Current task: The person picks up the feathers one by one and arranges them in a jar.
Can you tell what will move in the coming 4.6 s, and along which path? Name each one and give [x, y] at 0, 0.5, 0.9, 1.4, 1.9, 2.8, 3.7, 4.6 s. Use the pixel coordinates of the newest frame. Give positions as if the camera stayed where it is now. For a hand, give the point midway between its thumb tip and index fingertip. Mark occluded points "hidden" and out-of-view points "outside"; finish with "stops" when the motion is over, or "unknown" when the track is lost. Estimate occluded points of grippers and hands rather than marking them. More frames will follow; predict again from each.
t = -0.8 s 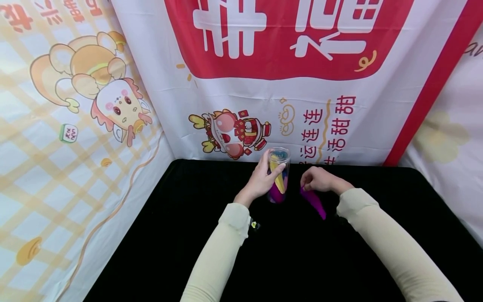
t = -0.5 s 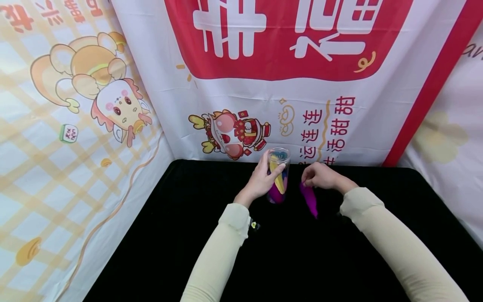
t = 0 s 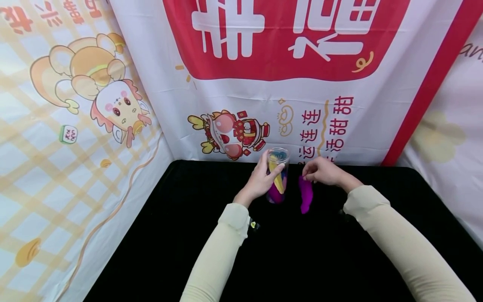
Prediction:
purple feather: [306, 194] [304, 187] [300, 184] [297, 181] [296, 173] [295, 155] [288, 138] [279, 167]
right hand: [300, 178] [300, 172] [296, 169] [293, 164] [293, 157] [294, 138] [292, 123] [275, 154]

